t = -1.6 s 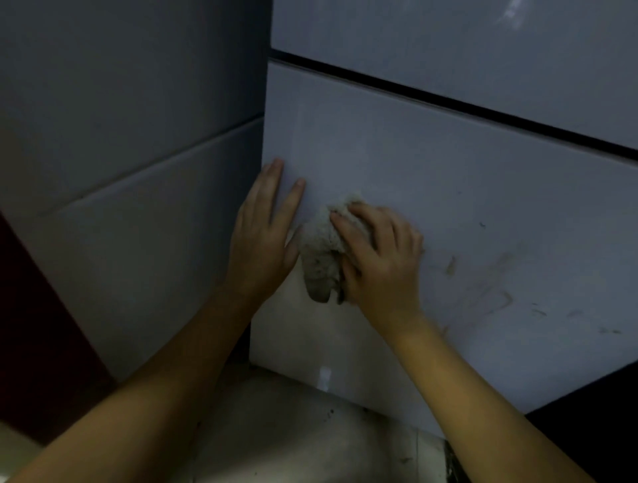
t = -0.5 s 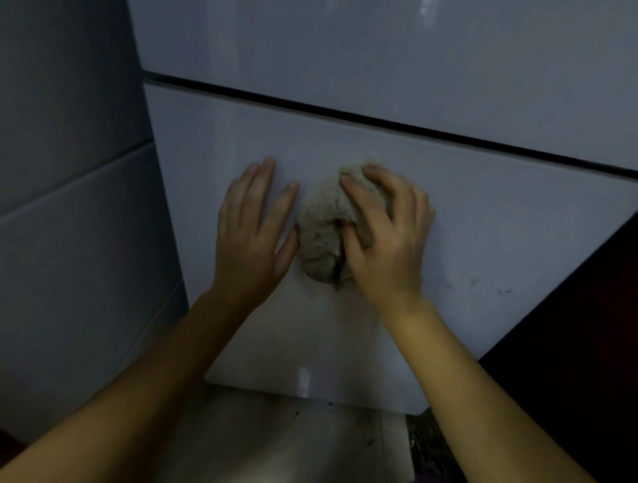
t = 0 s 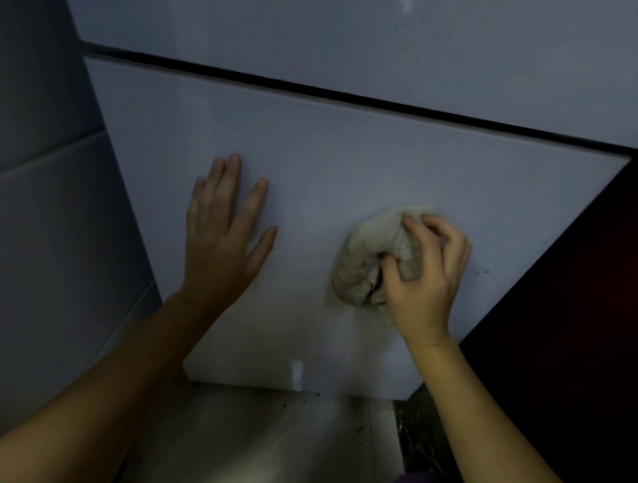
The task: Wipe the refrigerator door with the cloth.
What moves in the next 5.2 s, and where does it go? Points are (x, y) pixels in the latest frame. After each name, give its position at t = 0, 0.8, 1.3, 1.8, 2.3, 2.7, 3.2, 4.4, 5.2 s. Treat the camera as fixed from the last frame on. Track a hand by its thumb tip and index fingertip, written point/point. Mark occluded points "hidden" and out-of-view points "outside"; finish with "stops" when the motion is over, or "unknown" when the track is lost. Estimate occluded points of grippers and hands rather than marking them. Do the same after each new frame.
grey cleaning cloth: (377, 251) (394, 238) (404, 266) (451, 292) (388, 269) (387, 273) (327, 309) (357, 304) (330, 301)
left hand: (269, 219)/(251, 174) (292, 224)/(279, 183) (298, 226)/(280, 181) (300, 224)/(280, 182) (296, 225)/(281, 183) (295, 223)/(281, 183) (267, 260)/(260, 223) (275, 254)/(258, 212) (272, 253)/(256, 214)
right hand: (392, 251)/(405, 220) (409, 237)/(434, 213) (416, 261)/(442, 240) (466, 292)/(492, 274) (398, 270)/(412, 241) (364, 271)/(409, 242) (330, 308)/(323, 284) (355, 302)/(381, 280) (332, 294)/(357, 273)

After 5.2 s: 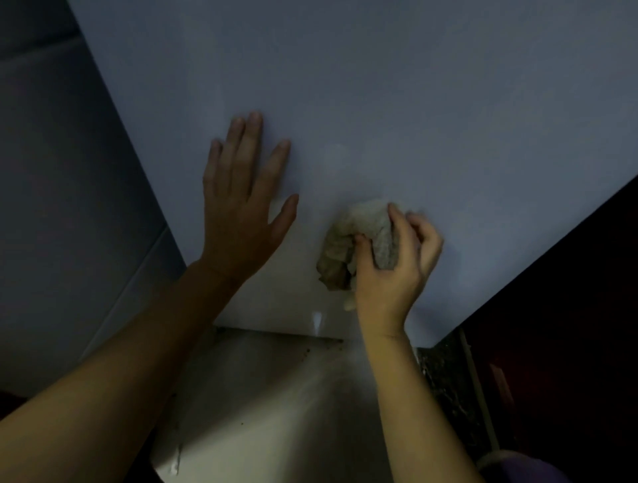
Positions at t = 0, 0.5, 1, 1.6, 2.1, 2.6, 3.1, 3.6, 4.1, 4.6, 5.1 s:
grey cleaning cloth: (359, 243) (371, 239) (359, 255) (402, 202) outside outside outside hidden outside hidden hidden
left hand: (291, 187)/(272, 138) (291, 186)/(272, 137) (289, 188)/(274, 140) (280, 159)/(252, 95) outside outside outside outside outside outside outside
right hand: (361, 234)/(390, 211) (373, 232)/(400, 208) (360, 252)/(377, 229) (416, 191)/(428, 157) outside unknown

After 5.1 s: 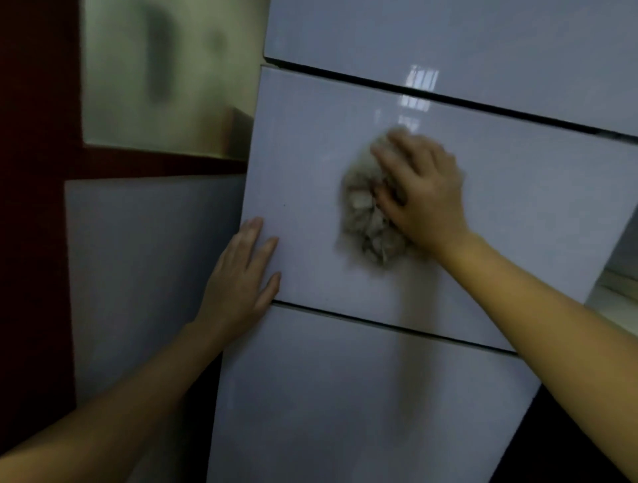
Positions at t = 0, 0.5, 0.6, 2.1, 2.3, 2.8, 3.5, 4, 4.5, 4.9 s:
grey cleaning cloth: (374, 202) (372, 323) (398, 296) (517, 327) (574, 248) (514, 341) (472, 428) (411, 370) (385, 380) (300, 361)
left hand: (276, 271)/(268, 236) (285, 264)/(277, 231) (301, 254)/(296, 220) (359, 252)/(351, 214) (360, 250)/(350, 214) (354, 270)/(347, 233) (340, 311)/(339, 276) (279, 334)/(273, 301) (256, 354)/(252, 321) (244, 349)/(241, 317)
right hand: (383, 180)/(384, 146) (367, 304)/(353, 287) (397, 276)/(388, 252) (516, 310)/(513, 278) (593, 222)/(613, 185) (521, 319)/(530, 291) (479, 415)/(491, 393) (417, 358)/(425, 335) (395, 371)/(393, 348) (304, 339)/(297, 323)

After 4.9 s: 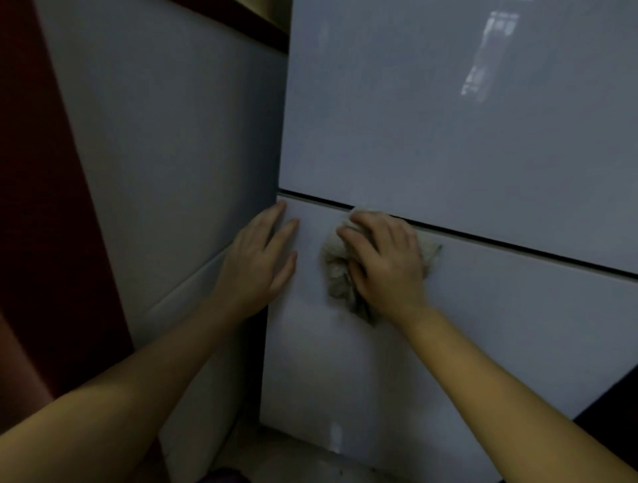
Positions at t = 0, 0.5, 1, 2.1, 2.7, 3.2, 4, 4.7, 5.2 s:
grey cleaning cloth: (353, 269) (380, 290) (326, 264) (345, 305) (351, 312) (338, 342) (515, 159) (539, 93) outside
left hand: (292, 253)/(288, 219) (292, 256)/(288, 221) (294, 252)/(271, 217) (282, 263)/(280, 256) (279, 265)/(279, 266) (280, 267)/(280, 266) (381, 129)/(359, 79) (388, 32)/outside outside
right hand: (357, 246)/(350, 227) (383, 266)/(374, 248) (327, 244)/(321, 227) (348, 279)/(341, 269) (354, 288)/(347, 278) (325, 336)/(314, 327) (540, 121)/(544, 83) (561, 63)/(551, 23) outside

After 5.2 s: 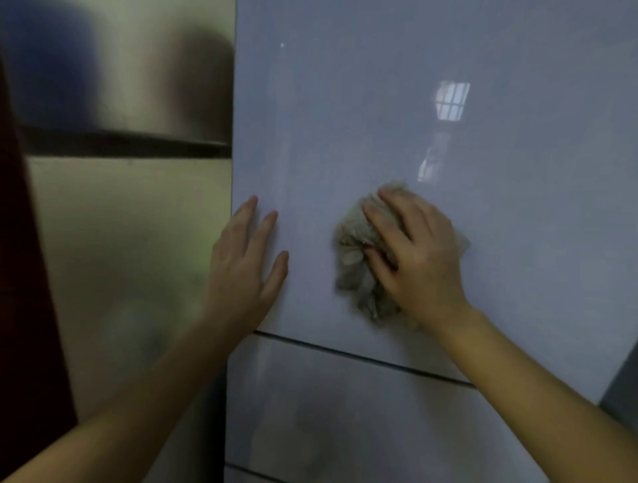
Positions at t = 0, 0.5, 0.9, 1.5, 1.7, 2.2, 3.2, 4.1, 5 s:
grey cleaning cloth: (371, 254) (391, 235) (375, 108) (336, 183) (313, 193) (312, 224) outside outside outside
left hand: (280, 250)/(266, 213) (271, 165)/(255, 132) (286, 128)/(274, 90) (264, 154)/(258, 130) (263, 161)/(260, 134) (264, 159)/(260, 128) (266, 45)/(253, 16) outside outside
right hand: (379, 234)/(378, 204) (381, 211)/(365, 202) (381, 92)/(377, 43) (340, 158)/(330, 134) (317, 169)/(309, 145) (314, 203)/(300, 183) outside outside outside

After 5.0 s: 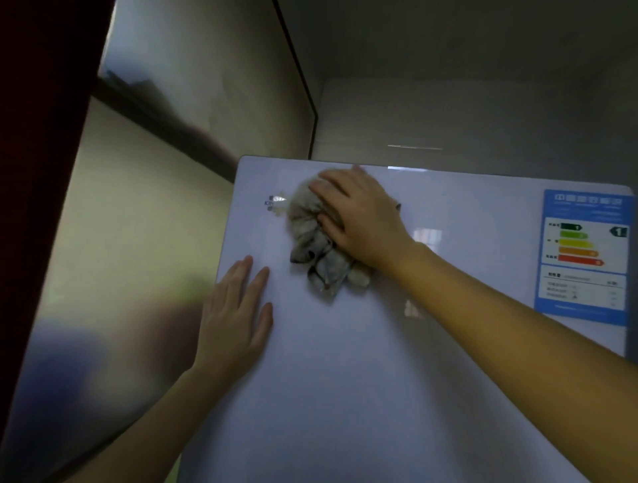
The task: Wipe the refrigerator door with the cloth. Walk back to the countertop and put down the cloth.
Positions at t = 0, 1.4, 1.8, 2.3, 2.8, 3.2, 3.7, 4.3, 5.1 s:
grey cleaning cloth: (324, 237) (518, 471) (508, 230) (529, 355) outside (512, 447) outside outside hidden
left hand: (265, 302)/(259, 270) (396, 384)/(381, 341) (395, 368)/(384, 327) (397, 372)/(384, 329) (403, 434)/(390, 382) (371, 439)/(362, 395) (345, 477)/(339, 429) outside unknown
right hand: (325, 212)/(320, 185) (508, 451)/(485, 417) (515, 210)/(498, 187) (531, 341)/(521, 301) outside (514, 430)/(502, 391) outside outside unknown

